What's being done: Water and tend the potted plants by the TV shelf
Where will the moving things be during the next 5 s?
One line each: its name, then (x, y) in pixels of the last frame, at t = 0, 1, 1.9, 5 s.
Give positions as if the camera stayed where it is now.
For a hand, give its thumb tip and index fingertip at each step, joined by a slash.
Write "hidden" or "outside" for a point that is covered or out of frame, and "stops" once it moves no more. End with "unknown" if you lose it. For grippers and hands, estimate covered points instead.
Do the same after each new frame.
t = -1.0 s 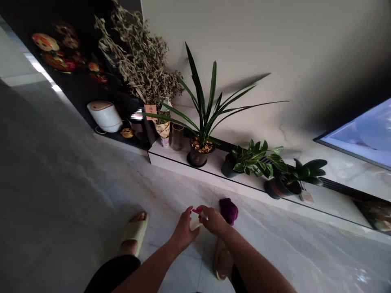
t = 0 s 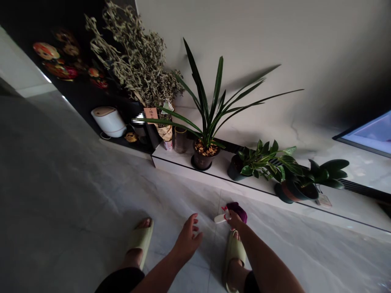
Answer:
purple cloth: (238, 212) (234, 215) (237, 216) (255, 215)
left hand: (202, 233)/(198, 216) (202, 232)/(202, 229) (203, 233)/(203, 233) (227, 207)/(216, 203)

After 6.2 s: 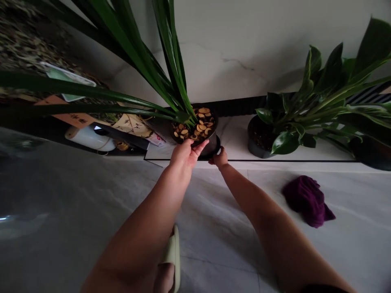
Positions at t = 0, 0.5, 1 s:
dark round plant saucer: (210, 150) (211, 161) (212, 175)

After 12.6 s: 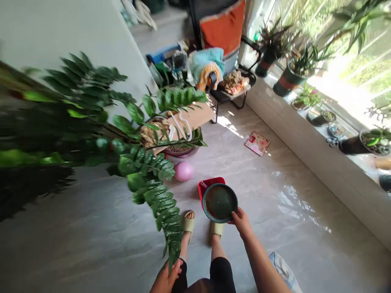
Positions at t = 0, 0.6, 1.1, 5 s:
dark round plant saucer: (220, 203) (158, 224) outside outside
left hand: (182, 261)/(184, 260) outside outside outside

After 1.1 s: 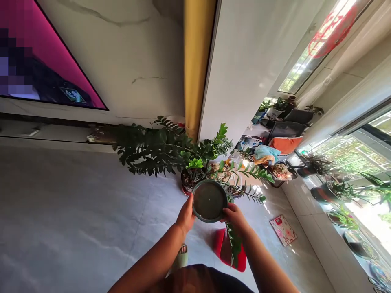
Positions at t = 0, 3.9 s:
dark round plant saucer: (210, 201) (183, 177)
left hand: (192, 193)/(200, 191) (167, 174)/(172, 175)
right hand: (220, 209)/(220, 208) (174, 194)/(169, 185)

